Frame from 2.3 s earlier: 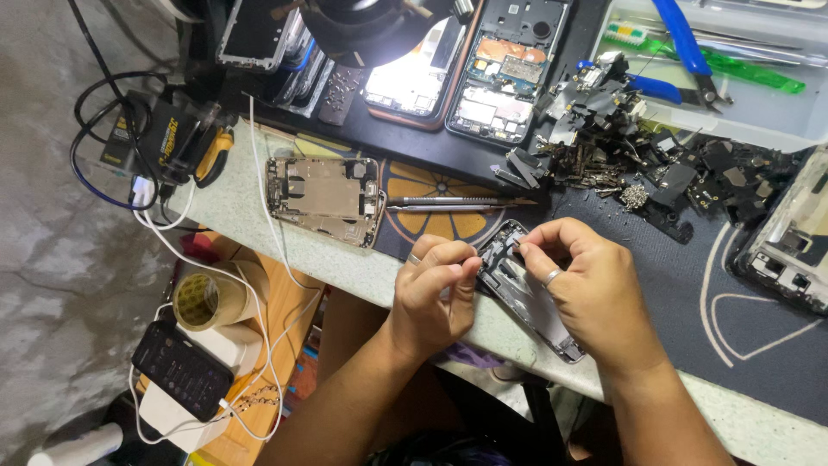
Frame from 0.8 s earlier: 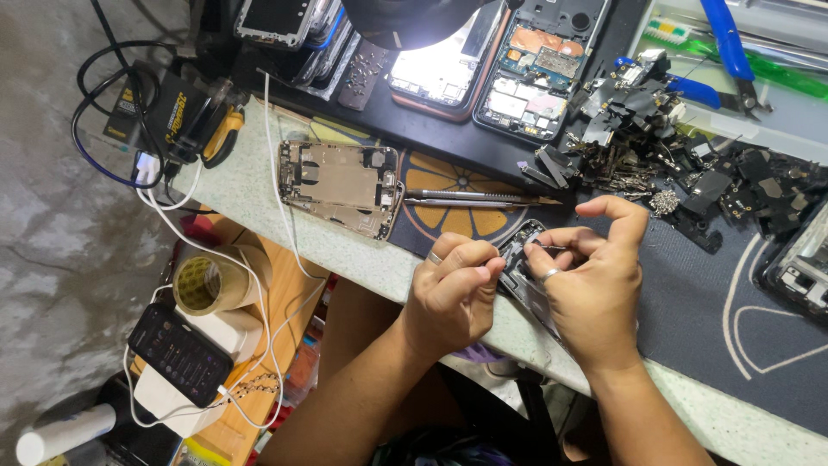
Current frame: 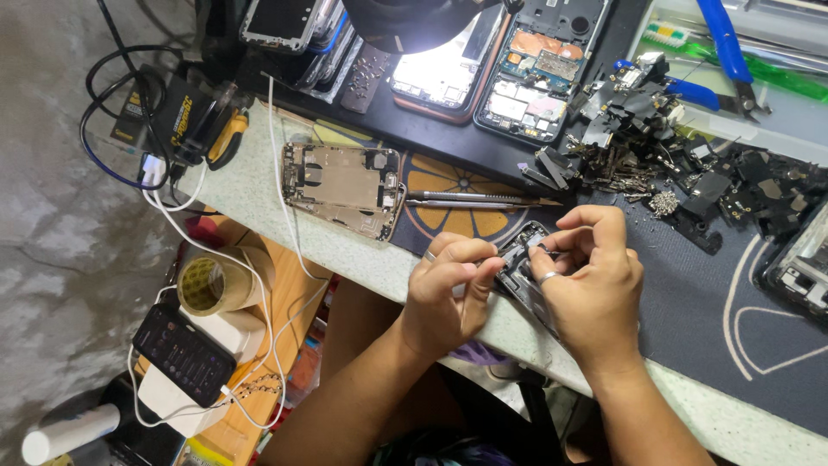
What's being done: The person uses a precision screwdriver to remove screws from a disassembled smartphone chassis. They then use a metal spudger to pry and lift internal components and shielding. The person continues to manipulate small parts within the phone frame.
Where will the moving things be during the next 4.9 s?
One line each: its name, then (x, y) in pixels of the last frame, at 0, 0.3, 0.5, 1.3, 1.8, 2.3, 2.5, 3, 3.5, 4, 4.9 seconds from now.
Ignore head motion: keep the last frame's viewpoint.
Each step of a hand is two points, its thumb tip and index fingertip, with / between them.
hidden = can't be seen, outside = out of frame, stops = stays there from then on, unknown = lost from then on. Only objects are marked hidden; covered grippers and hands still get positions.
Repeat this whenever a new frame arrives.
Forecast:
silver smartphone chassis: (541, 291) (540, 292) (540, 292) (538, 290) (539, 292) (542, 291) (540, 287) (559, 292) (562, 292) (552, 290) (543, 288)
precision screwdriver with red cap: hidden hidden (477, 257) (464, 237) (465, 229) (468, 227) (463, 236) (471, 225) (476, 228) (465, 230) (467, 235)
left hand: (500, 261)/(467, 264) (502, 261)/(472, 262) (502, 259)/(468, 257) (479, 233)/(441, 223) (473, 221)/(436, 211) (478, 218)/(440, 209) (473, 220)/(433, 211) (472, 215)/(430, 207) (476, 218)/(435, 210) (469, 221)/(430, 217) (474, 228)/(437, 226)
right hand: (534, 245)/(567, 221) (532, 247)/(568, 222) (532, 248)/(564, 223) (533, 245)/(576, 220) (535, 246)/(574, 222) (540, 243)/(582, 219) (535, 245)/(568, 228) (536, 246)/(539, 222) (528, 244)/(538, 237) stops

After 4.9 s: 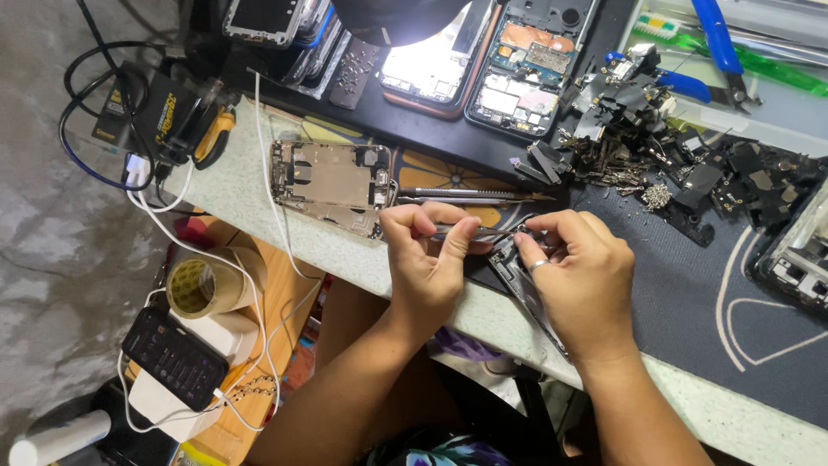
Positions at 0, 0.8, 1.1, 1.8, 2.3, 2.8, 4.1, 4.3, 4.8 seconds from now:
silver smartphone chassis: (541, 285) (543, 292) (543, 291) (548, 291) (551, 289) (551, 291) (554, 302) (552, 301) (553, 294)
precision screwdriver with red cap: (463, 232) (466, 226) (468, 226) (467, 223) (462, 227) (468, 248) (467, 278) (457, 275) (453, 275)
left hand: (470, 225)/(432, 224) (475, 216)/(436, 211) (475, 217)/(436, 216) (474, 211)/(435, 210) (486, 229)/(442, 215) (474, 256)/(480, 239) (471, 288)/(474, 267) (467, 283)/(465, 263) (462, 281)/(455, 264)
right hand: (519, 239)/(532, 229) (521, 244)/(538, 228) (521, 244)/(541, 227) (526, 246)/(542, 225) (543, 249)/(550, 232) (541, 253)/(549, 244) (532, 278)/(535, 266) (529, 279)/(532, 265) (504, 264)/(527, 253)

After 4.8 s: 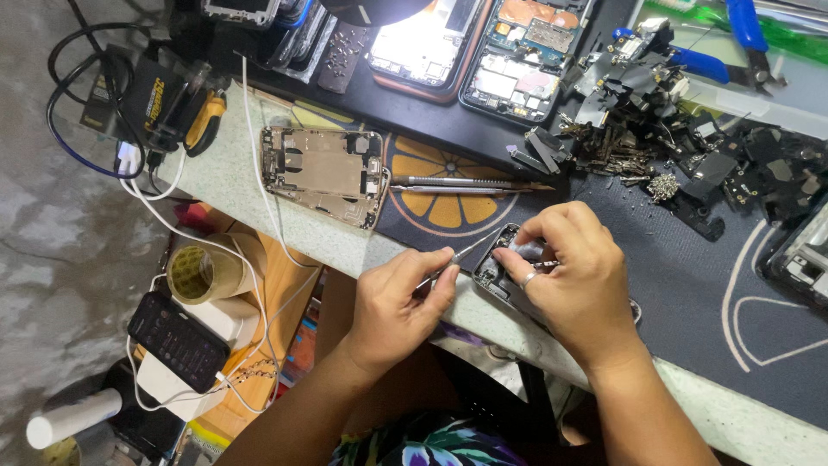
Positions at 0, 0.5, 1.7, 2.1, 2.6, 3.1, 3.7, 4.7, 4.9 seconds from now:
silver smartphone chassis: (550, 287) (547, 290) (537, 292) (548, 295) (559, 310) (544, 289) (560, 288) (562, 292) (560, 297)
precision screwdriver with red cap: (445, 265) (446, 266) (461, 267) (465, 264) (471, 274) (432, 255) (549, 254) (544, 240) (532, 231)
tiny metal phone part: hidden hidden (530, 217) (584, 201) hidden hidden hidden hidden hidden
left hand: (455, 273)/(447, 254) (467, 277)/(450, 260) (481, 277)/(467, 265) (478, 276)/(468, 265) (478, 288)/(474, 280) (452, 254)/(440, 240) (556, 263)/(552, 236) (553, 253)/(544, 245) (546, 246)/(543, 239)
right hand: (500, 254)/(523, 244) (503, 249)/(508, 236) (540, 223)/(541, 224) (598, 214)/(614, 207) (677, 143)/(703, 143) (575, 275)/(591, 256) (588, 278)/(595, 268) (587, 294)/(590, 244) (590, 300)/(579, 245)

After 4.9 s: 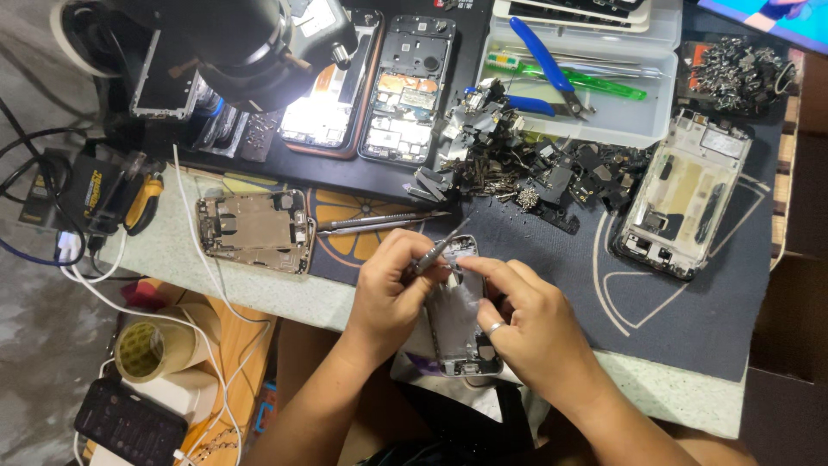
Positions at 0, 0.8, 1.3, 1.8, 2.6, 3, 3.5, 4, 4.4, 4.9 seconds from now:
silver smartphone chassis: (459, 307) (457, 306) (450, 309) (443, 318) (441, 319) (439, 325) (437, 329) (435, 330) (436, 330) (439, 324)
precision screwdriver with red cap: (428, 258) (399, 264) (456, 268) (452, 266) (427, 247) (413, 230) (414, 231) (416, 228) (415, 227) (409, 225)
left hand: (442, 268)/(436, 263) (432, 265)/(409, 267) (460, 272)/(453, 252) (445, 279)/(447, 268) (426, 265)/(434, 254) (429, 251)/(431, 250) (429, 250)/(431, 248) (429, 250)/(433, 249) (427, 247)/(431, 248) (423, 241)/(423, 246)
right hand: (483, 305)/(466, 262) (479, 307)/(486, 268) (462, 323)/(494, 232) (477, 293)/(485, 269) (470, 300)/(469, 264) (472, 301)/(466, 264) (476, 302)/(469, 271) (476, 302)/(469, 272) (477, 302)/(468, 273) (460, 311)/(461, 257)

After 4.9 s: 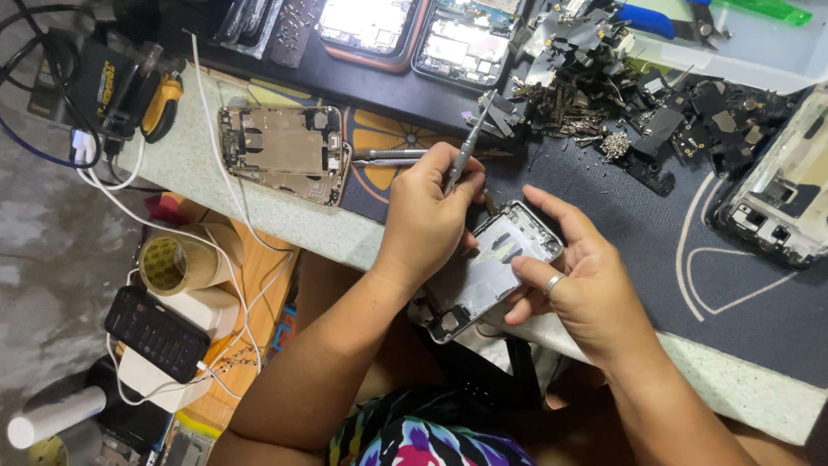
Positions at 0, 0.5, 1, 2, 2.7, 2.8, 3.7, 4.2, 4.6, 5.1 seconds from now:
silver smartphone chassis: (485, 273) (466, 272) (461, 271) (459, 266) (444, 264) (442, 263) (452, 262) (447, 253) stops
precision screwdriver with red cap: (464, 151) (470, 154) (481, 157) (439, 242) (417, 203) (419, 203) (416, 242) (497, 261) (505, 261) (504, 260)
left hand: (480, 173)/(479, 179) (484, 181)/(481, 182) (494, 188)/(487, 181) (405, 259)/(438, 228) (416, 208)/(423, 200) (414, 208)/(423, 198) (411, 252)/(400, 230) (495, 306)/(486, 302) (492, 294)/(491, 297) (495, 292)/(496, 290)
right hand: (513, 262)/(519, 197) (501, 293)/(510, 216) (499, 288)/(511, 222) (496, 288)/(519, 231) (470, 304)/(484, 236) (468, 302)/(482, 243) (486, 291)/(491, 227) (490, 286)/(502, 224) stops

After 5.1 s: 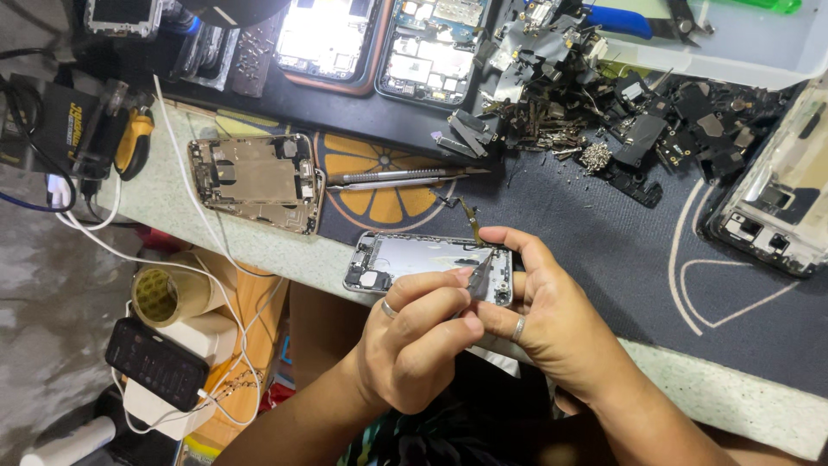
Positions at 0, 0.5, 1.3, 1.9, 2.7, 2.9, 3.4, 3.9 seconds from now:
precision screwdriver with red cap: (476, 281) (485, 288) (486, 279) (488, 270) (478, 276) stops
left hand: (471, 313)/(464, 317) (478, 317)/(489, 342) (480, 344)/(494, 338) (494, 340)/(482, 328) (487, 332)/(506, 308) (485, 309)/(489, 286) stops

